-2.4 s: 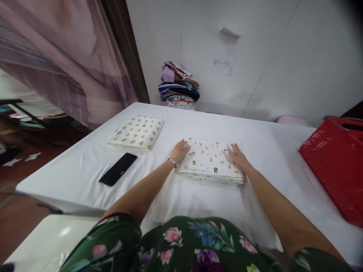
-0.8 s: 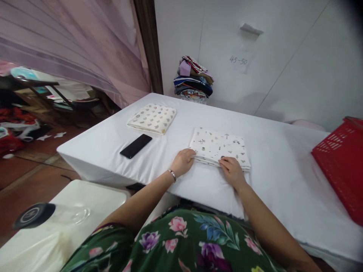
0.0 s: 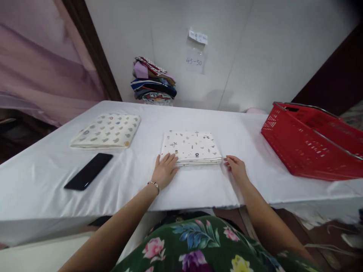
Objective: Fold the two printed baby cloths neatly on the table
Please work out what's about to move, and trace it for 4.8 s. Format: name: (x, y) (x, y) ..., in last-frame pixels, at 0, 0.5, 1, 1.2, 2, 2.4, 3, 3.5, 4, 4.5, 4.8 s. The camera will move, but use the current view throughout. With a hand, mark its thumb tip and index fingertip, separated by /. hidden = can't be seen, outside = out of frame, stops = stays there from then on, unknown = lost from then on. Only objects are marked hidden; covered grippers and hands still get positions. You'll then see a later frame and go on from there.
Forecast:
left hand: (177, 167)/(180, 158) (213, 160)/(212, 157) (217, 158)/(216, 156) (216, 154)/(215, 154) (217, 154)/(215, 155) (217, 157)/(216, 156) (217, 158)/(217, 156) (217, 158)/(218, 156) (217, 160)/(219, 158) (216, 156)/(216, 152) (215, 155)/(216, 151)
right hand: (227, 158)/(225, 157) (221, 160)/(220, 165) (220, 161)/(219, 164) (221, 160)/(220, 163) (225, 155)/(223, 158) (219, 160)/(220, 165) (222, 158)/(220, 163) (220, 158)/(221, 162) (221, 154)/(221, 156) (224, 149)/(222, 151) (215, 158)/(218, 163)

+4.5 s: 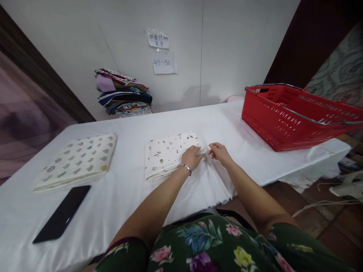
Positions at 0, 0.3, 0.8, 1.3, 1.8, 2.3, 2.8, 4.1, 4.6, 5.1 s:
right hand: (209, 146)/(208, 148) (202, 157)/(207, 162) (201, 157)/(204, 160) (201, 158)/(204, 157) (201, 158)/(202, 158) (201, 154)/(206, 154) (206, 156)/(205, 150) (202, 158)/(205, 160) (204, 155)/(206, 155) (208, 148)/(207, 151)

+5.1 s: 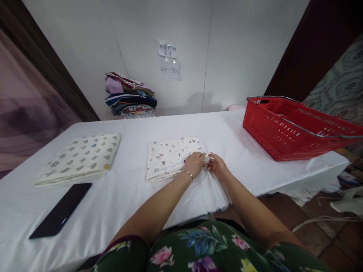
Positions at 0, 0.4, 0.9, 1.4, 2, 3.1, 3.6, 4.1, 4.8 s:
white baby cloth with small scattered prints: (175, 156) (175, 156) (175, 156) (175, 157) (174, 154) (154, 117) (147, 129) (137, 136) (137, 144)
left hand: (203, 160)/(205, 155) (202, 163)/(204, 158) (176, 173)/(180, 165) (143, 182)/(144, 177) (153, 164)/(152, 174) (121, 111)/(125, 113) (131, 98)/(129, 97) (127, 101)/(128, 99) (116, 101)/(121, 99)
right hand: (210, 153)/(209, 156) (204, 154)/(206, 155) (204, 157)/(207, 156) (204, 158)/(206, 156) (201, 156)/(204, 155) (178, 111)/(180, 108) (174, 150)/(173, 147) (157, 203)/(149, 206) (171, 116)/(169, 110)

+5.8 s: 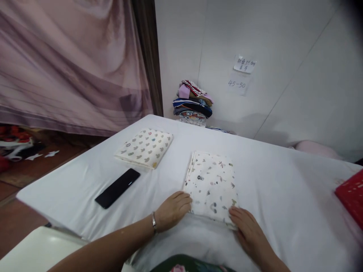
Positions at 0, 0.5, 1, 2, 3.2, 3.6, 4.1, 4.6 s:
left hand: (184, 209)/(192, 211) (196, 172)/(194, 170) (195, 169)/(194, 166) (196, 169)/(194, 170) (196, 169)/(192, 167) (196, 168)/(192, 175) (193, 167)/(191, 173) (192, 167)/(191, 172)
right hand: (239, 229)/(231, 218) (214, 170)/(211, 168) (201, 155)/(201, 156) (200, 153)/(199, 152) (199, 155)/(196, 152) (197, 154)/(194, 154) (197, 152)/(194, 151) (192, 160)/(192, 153)

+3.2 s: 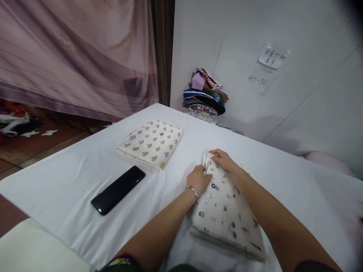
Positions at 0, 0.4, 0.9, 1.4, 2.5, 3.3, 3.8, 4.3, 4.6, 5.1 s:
left hand: (210, 175)/(205, 171) (210, 174)/(204, 180) (207, 172)/(203, 178) (206, 171)/(202, 176) (205, 185)/(198, 195) (190, 223)/(190, 229) (194, 229)/(193, 222) (194, 203)/(194, 204) (205, 181)/(204, 183) (208, 173)/(204, 169)
right hand: (214, 158)/(210, 154) (211, 156)/(207, 155) (211, 155)/(207, 152) (205, 163)/(205, 155) (210, 222)/(207, 198) (200, 226)/(199, 210) (204, 227)/(199, 212) (200, 236)/(197, 215) (236, 213)/(235, 199) (236, 212)/(236, 199)

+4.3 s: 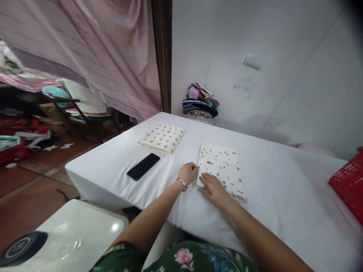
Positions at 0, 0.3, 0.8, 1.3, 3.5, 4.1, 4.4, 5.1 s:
left hand: (196, 170)/(196, 172) (203, 157)/(202, 160) (205, 154)/(203, 152) (207, 153)/(204, 153) (204, 150)/(202, 152) (203, 156)/(200, 157) (203, 160)/(200, 161) (214, 170)/(209, 160)
right hand: (202, 188)/(199, 177) (226, 175)/(226, 169) (227, 177)/(227, 170) (227, 177)/(227, 170) (228, 177)/(228, 170) (228, 176)/(228, 171) (228, 176)/(228, 170) (224, 171)/(226, 164)

